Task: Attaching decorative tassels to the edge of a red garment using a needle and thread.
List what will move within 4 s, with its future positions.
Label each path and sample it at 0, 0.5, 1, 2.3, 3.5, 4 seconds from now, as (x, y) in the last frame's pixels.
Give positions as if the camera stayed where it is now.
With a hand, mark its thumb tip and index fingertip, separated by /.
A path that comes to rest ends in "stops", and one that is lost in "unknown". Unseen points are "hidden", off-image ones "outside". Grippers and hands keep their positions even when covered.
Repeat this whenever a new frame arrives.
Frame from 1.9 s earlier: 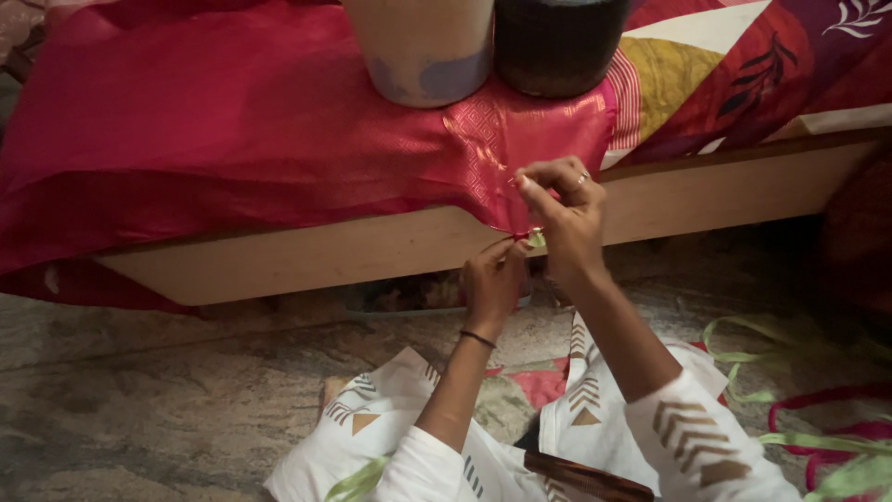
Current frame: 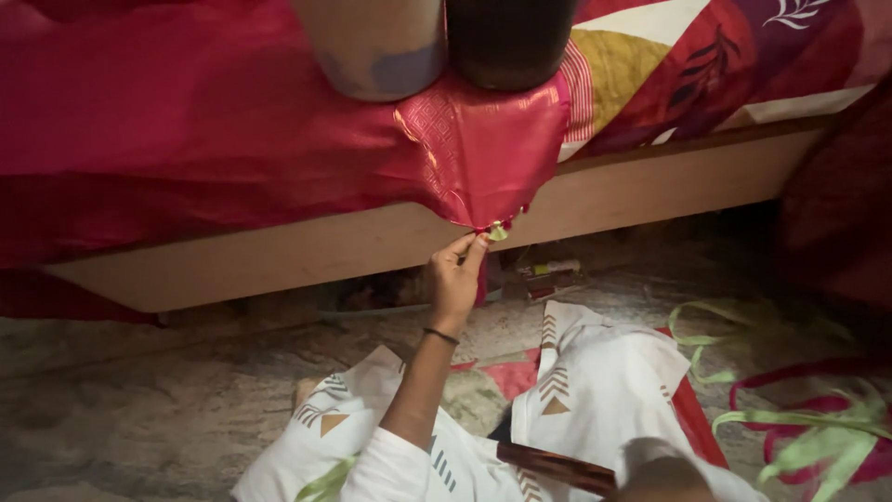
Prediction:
red thread tassel: (482, 265) (484, 263) (481, 266) hidden hidden (478, 246)

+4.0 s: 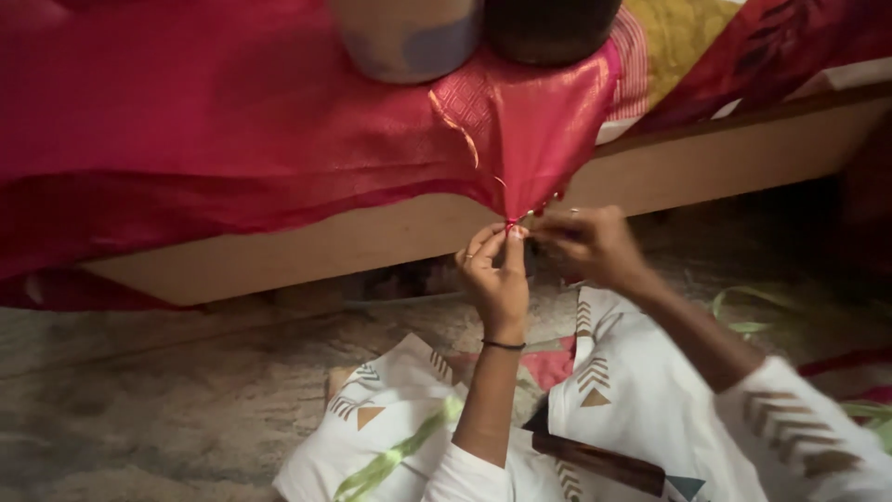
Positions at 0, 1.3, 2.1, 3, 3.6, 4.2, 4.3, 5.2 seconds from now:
red thread tassel: (513, 234) (513, 247) (505, 256) (509, 237) (518, 247) (515, 226) (516, 230) (524, 253)
needle with thread: (530, 233) (520, 224) (530, 230) (527, 221) (525, 215) (523, 205) (509, 221) (524, 207)
left hand: (515, 232)/(519, 229) (509, 227)/(519, 224) (498, 230)/(509, 225) (516, 222)/(509, 222) (515, 223)/(510, 238) (516, 247)/(493, 224) (520, 243)/(499, 219) (508, 188)/(517, 198)
right hand: (541, 235)/(534, 222) (523, 231)/(519, 214) (541, 246)/(542, 231) (534, 266)/(524, 247) (531, 215)/(529, 213) (527, 204)/(521, 207) (528, 202)/(523, 204) (537, 214)/(540, 217)

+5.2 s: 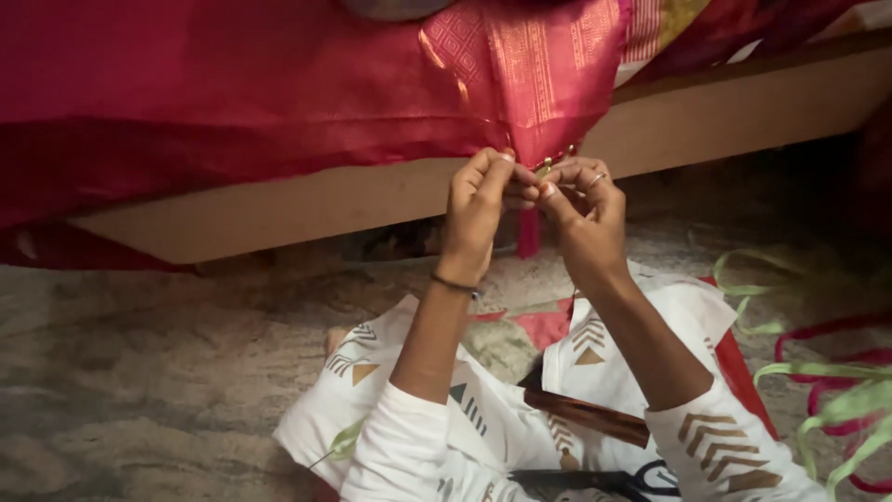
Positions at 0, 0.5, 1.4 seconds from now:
left hand: (512, 157)/(522, 168) (521, 186)/(520, 182) (519, 178)/(525, 181)

